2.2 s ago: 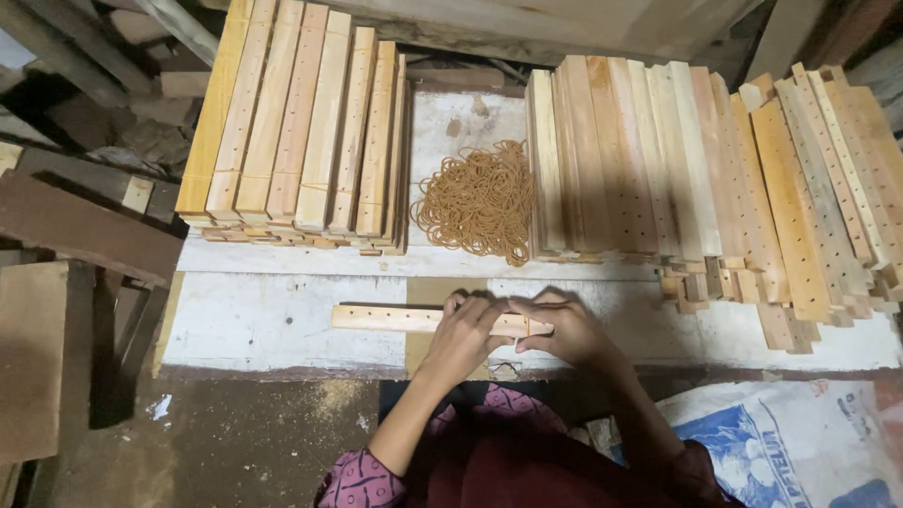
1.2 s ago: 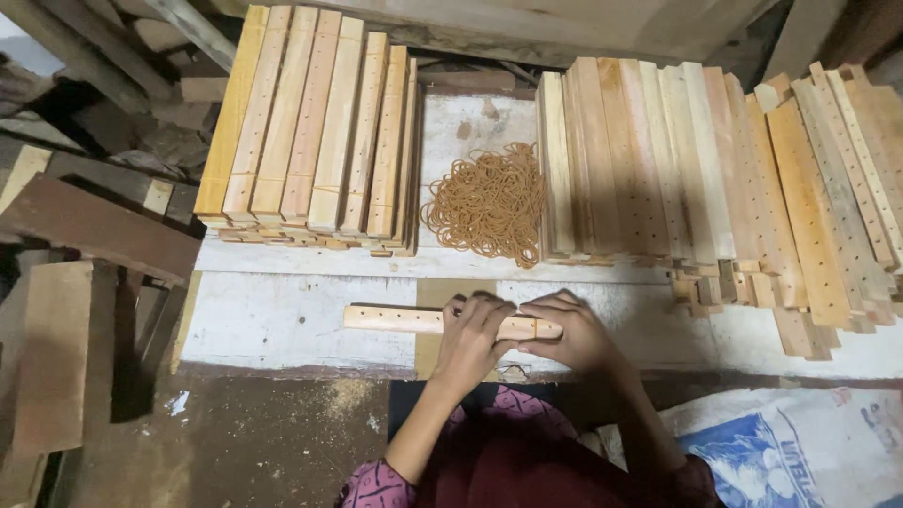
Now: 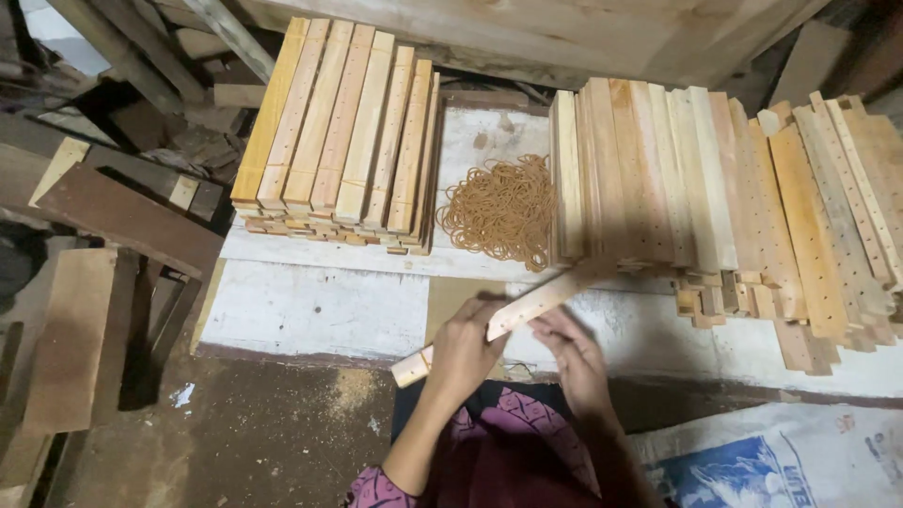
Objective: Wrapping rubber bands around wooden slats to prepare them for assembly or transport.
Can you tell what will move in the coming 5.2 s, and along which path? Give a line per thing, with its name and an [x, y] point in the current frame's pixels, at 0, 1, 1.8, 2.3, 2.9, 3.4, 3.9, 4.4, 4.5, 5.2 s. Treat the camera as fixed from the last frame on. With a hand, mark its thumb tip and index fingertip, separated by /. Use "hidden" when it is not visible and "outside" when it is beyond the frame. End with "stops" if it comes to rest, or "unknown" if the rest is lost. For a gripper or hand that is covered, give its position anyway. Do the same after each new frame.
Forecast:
bundle of drilled wooden slats: [501, 322] [461, 308] [459, 301] [465, 305] [464, 303] [461, 300] [470, 323] [465, 325] [463, 325] [508, 303]
tan rubber band: [425, 361] [393, 309] [389, 303] [389, 304] [379, 304] [372, 310] [385, 316] [386, 317] [384, 316] [445, 222]
tan rubber band: hidden hidden [543, 289] [576, 302] [540, 303] [536, 294] [552, 326] [544, 330] [542, 331] [549, 365]
left hand: [500, 335]/[501, 306] [473, 321]/[478, 290] [539, 293]/[527, 296] [537, 313]/[529, 285] [534, 312]/[533, 276] [533, 302]/[522, 267] [540, 338]/[537, 306] [530, 347]/[525, 318] [527, 350]/[524, 318] [525, 342]/[553, 328]
right hand: [553, 344]/[550, 305] [505, 250]/[500, 248] [567, 269]/[559, 273] [563, 323]/[583, 275] [526, 326]/[536, 289] [607, 326]/[584, 303] [568, 316]/[568, 298] [538, 352]/[533, 312] [536, 355]/[532, 316] [560, 370]/[548, 339]

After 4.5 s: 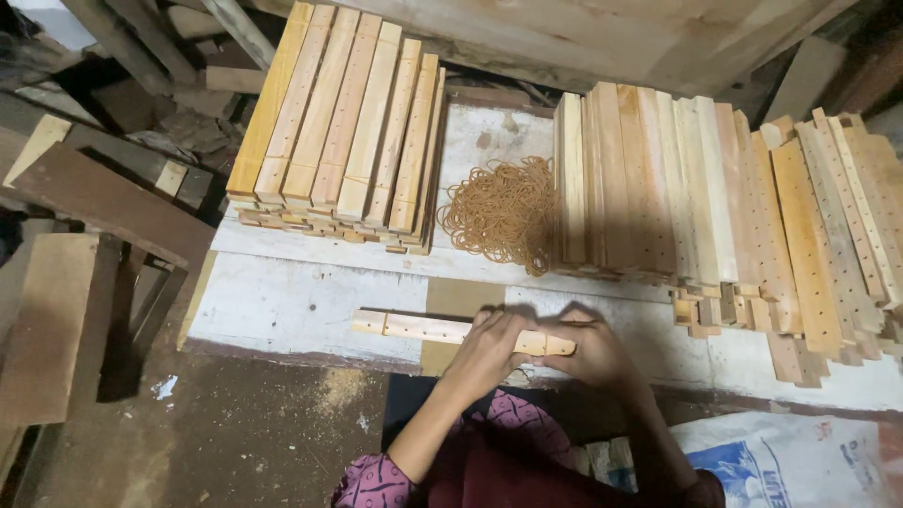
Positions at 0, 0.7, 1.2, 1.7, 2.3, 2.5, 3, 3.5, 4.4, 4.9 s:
bundle of drilled wooden slats: [464, 333] [511, 314] [423, 130] stops
bundle of pale pink wooden slats: hidden hidden hidden hidden hidden hidden outside [898, 230] [879, 220] [872, 219]
tan rubber band: [384, 323] [450, 228] hidden hidden hidden hidden hidden hidden hidden hidden
tan rubber band: [546, 343] [553, 379] hidden hidden hidden hidden hidden hidden hidden hidden
left hand: [530, 362]/[529, 330] [531, 356]/[560, 343] [432, 180]/[444, 166] [423, 178]/[434, 159] [570, 243]/[597, 221] [723, 283]/[758, 275] [862, 284]/[856, 262] [847, 274]/[851, 260] [881, 251]/[846, 248] [855, 235]/[823, 245]
right hand: [538, 367]/[536, 327] [562, 383]/[550, 350] [432, 191]/[449, 169] [426, 193]/[433, 166] [546, 263]/[545, 234] [684, 298]/[691, 276] [875, 291]/outside [860, 276]/[889, 287] [874, 252]/[879, 283] [899, 258]/[887, 265]

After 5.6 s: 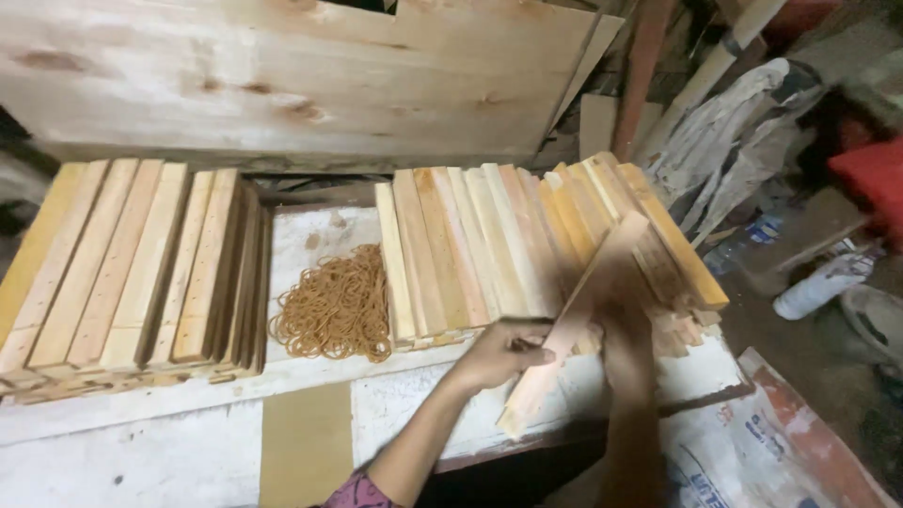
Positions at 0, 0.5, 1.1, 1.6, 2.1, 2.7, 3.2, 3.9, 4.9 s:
bundle of pale pink wooden slats: [574, 323] [345, 431] [332, 430] [331, 431] [319, 437] [310, 439] stops
left hand: [551, 355]/[552, 334] [282, 453]/[296, 440] [280, 474]/[268, 442] [277, 476]/[265, 447] [380, 434]/[366, 388] [388, 424]/[379, 398] [386, 424]/[377, 397] [382, 430]/[376, 403] [384, 434]/[378, 403]
right hand: [601, 320]/[601, 300] [431, 412]/[450, 385] [423, 405]/[438, 386] [426, 397]/[433, 382] [429, 400]/[437, 387] [364, 368]/[358, 364] [351, 338]/[351, 344] [394, 368]/[381, 355] [401, 445]/[391, 388]

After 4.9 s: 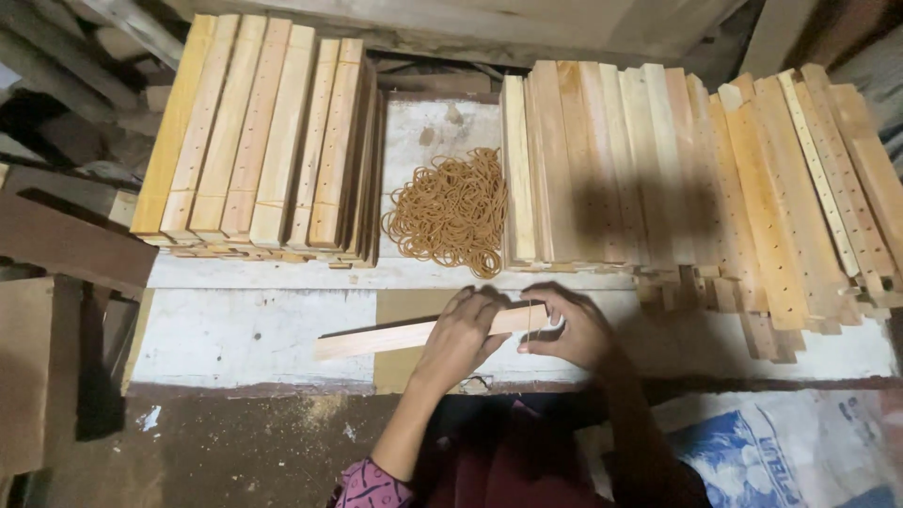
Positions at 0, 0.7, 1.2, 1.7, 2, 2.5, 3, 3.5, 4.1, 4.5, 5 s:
bundle of pale pink wooden slats: [432, 333] [440, 321] [444, 346] [447, 354] [447, 356] [444, 353] [445, 364] [506, 278] [452, 325] [435, 322] [415, 320]
tan rubber band: [529, 319] [528, 319] [529, 342] [534, 356] [533, 360] [531, 354] hidden hidden [361, 332] [346, 326] [328, 326]
left hand: [504, 339]/[500, 308] [512, 315]/[505, 285] [519, 357]/[518, 327] [524, 374]/[525, 344] [510, 371]/[506, 343] [510, 377]/[505, 347] [527, 399]/[524, 372] [513, 346]/[487, 298] [424, 342]/[439, 314] [488, 338]/[485, 302] [481, 331]/[476, 302]
right hand: [522, 352]/[517, 296] [595, 364]/[568, 348] [551, 338]/[543, 311] [535, 354]/[529, 340] [532, 388]/[522, 348] [524, 378]/[526, 345] [543, 386]/[531, 380] [491, 400]/[504, 355] [562, 319]/[564, 312] [542, 319]/[546, 309] [479, 278]/[483, 276]

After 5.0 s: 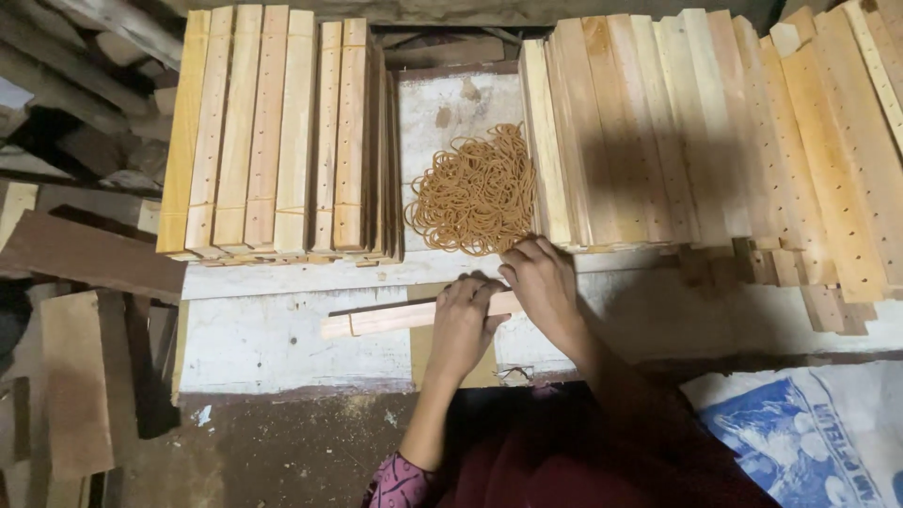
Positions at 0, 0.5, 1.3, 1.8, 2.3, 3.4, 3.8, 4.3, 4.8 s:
bundle of pale pink wooden slats: [437, 312] [438, 311] [444, 322] [452, 314] [456, 325] [482, 335] [485, 253] [324, 117] [318, 115]
tan rubber band: [350, 325] [349, 324] [347, 322] [351, 321] [355, 334] [398, 298] [419, 140] hidden hidden
tan rubber band: hidden [542, 260] [565, 313] [541, 324] [540, 319] [522, 326] [514, 330] hidden hidden
left hand: [506, 319]/[500, 289] [506, 320]/[500, 292] [510, 336]/[504, 304] [523, 327]/[519, 290] [533, 332]/[533, 303] [546, 399]/[552, 371] [468, 322]/[507, 297] [309, 174]/[324, 159] [302, 172]/[313, 155]
right hand: [501, 264]/[505, 261] [533, 263]/[538, 251] [541, 332]/[560, 285] [516, 351]/[540, 302] [552, 330]/[564, 313] [574, 367]/[574, 362] [524, 327]/[513, 278] [326, 185]/[352, 141] [327, 185]/[338, 143]

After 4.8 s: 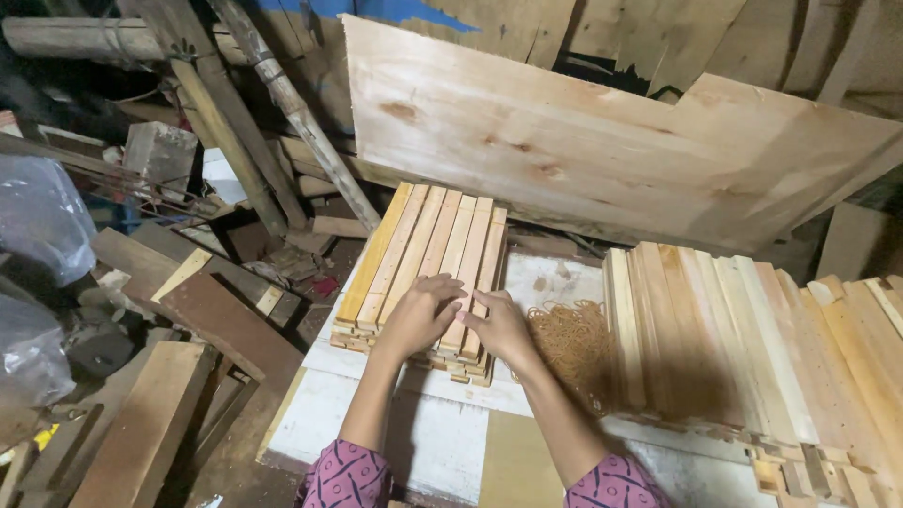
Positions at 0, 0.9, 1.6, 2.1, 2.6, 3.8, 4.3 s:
bundle of orange and tan drilled slats: hidden outside outside outside outside [563, 474] [567, 470]
left hand: [455, 305]/[464, 297] [830, 495]/[847, 491] outside outside outside [469, 457]/[452, 443] [470, 457]/[456, 445]
right hand: [460, 320]/[474, 294] outside/[834, 492] outside outside outside outside/[687, 497] outside/[685, 483]

